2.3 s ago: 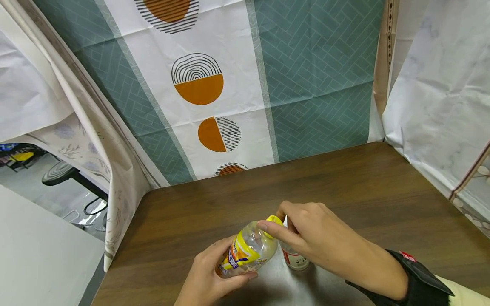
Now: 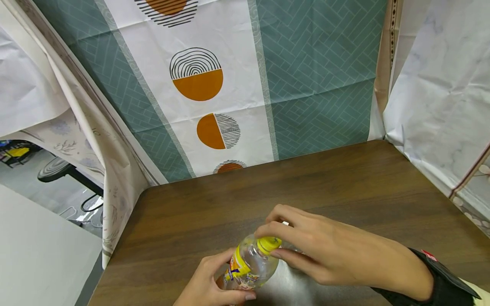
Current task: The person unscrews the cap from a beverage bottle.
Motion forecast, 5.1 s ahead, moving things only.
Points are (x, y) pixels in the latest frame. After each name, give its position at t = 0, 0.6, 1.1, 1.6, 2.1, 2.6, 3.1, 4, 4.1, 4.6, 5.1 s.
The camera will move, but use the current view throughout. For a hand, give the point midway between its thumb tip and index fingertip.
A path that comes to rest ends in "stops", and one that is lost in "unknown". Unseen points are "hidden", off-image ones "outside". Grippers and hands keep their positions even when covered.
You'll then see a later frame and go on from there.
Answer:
clear juice bottle with yellow and orange label: (247, 267) (248, 268) (248, 268) (247, 264) (246, 257) (245, 252) (246, 253) (246, 262) stops
yellow bottle cap: (269, 243) (270, 245) (270, 245) (269, 235) (269, 226) (274, 224) (274, 224) (271, 234) (272, 236) (273, 240) (278, 232)
left hand: (252, 277) (253, 278) (252, 278) (251, 273) (248, 265) (249, 260) (249, 260) (250, 269) (250, 270) (251, 274) (252, 274)
right hand: (262, 248) (275, 248) (264, 250) (264, 230) (272, 216) (268, 226) (267, 230) (265, 242) (266, 243) (271, 248) (270, 238)

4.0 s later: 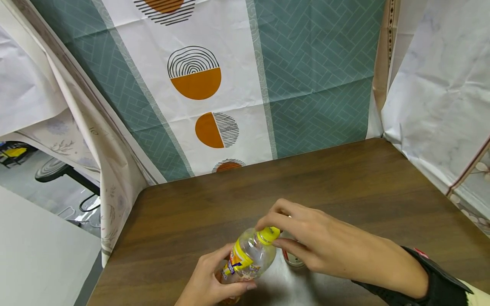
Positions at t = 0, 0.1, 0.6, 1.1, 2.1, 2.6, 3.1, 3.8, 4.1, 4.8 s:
yellow bottle cap: (269, 233) (270, 234) (272, 240) (277, 229) (305, 187) (320, 158) (327, 153) (344, 164) (345, 170) (346, 178)
right hand: (264, 241) (264, 242) (270, 247) (269, 237) (302, 197) (320, 175) (335, 163) (347, 168) (350, 173) (351, 181)

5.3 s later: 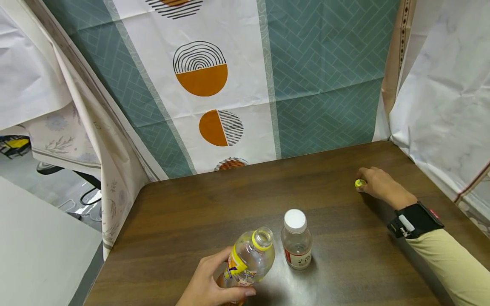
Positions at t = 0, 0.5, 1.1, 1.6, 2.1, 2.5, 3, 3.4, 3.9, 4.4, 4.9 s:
right hand: (358, 184) (358, 178) (338, 168) (317, 174) (286, 206) (262, 231) (247, 251) (239, 260) (237, 262) (235, 264) (232, 261)

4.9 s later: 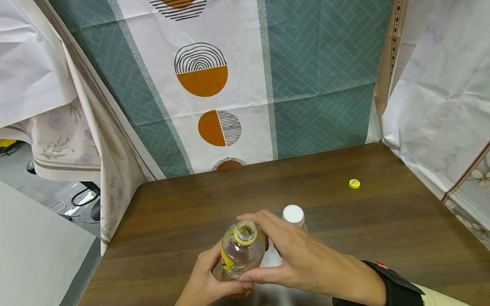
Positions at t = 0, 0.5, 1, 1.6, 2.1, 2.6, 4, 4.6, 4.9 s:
clear juice bottle with yellow and orange label: (240, 256) (240, 254) (245, 243) (259, 214) (302, 156) (328, 136) (348, 144) stops
left hand: (245, 261) (245, 262) (246, 254) (242, 247) stops
right hand: (236, 251) (235, 252) (238, 237) (258, 206) (306, 149) (332, 124) (351, 126) stops

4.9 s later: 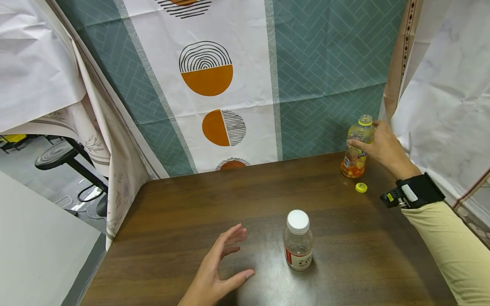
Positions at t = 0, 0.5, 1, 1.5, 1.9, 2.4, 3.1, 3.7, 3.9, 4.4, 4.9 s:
right hand: (362, 131) (365, 139) (370, 131) (352, 136) (339, 154) (326, 175) (306, 205) (292, 217) (288, 222) (289, 229) (284, 227)

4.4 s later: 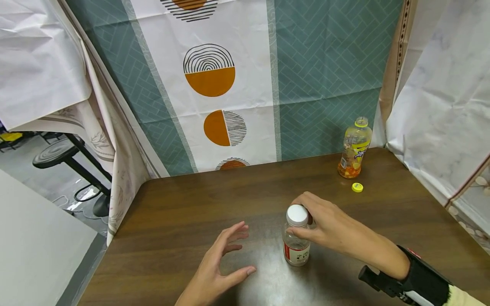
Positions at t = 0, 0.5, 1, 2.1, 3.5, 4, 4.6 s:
clear bottle with red and white label: (297, 240) (292, 236) (280, 239) (258, 249) (248, 241) stops
white bottle cap: (297, 214) (293, 211) (282, 213) (262, 221) (273, 207) stops
left hand: (247, 246) (248, 246) (250, 248) (257, 251) (250, 246) (248, 242) (252, 246)
right hand: (288, 223) (284, 220) (274, 223) (254, 232) (263, 212) (267, 207) (269, 210)

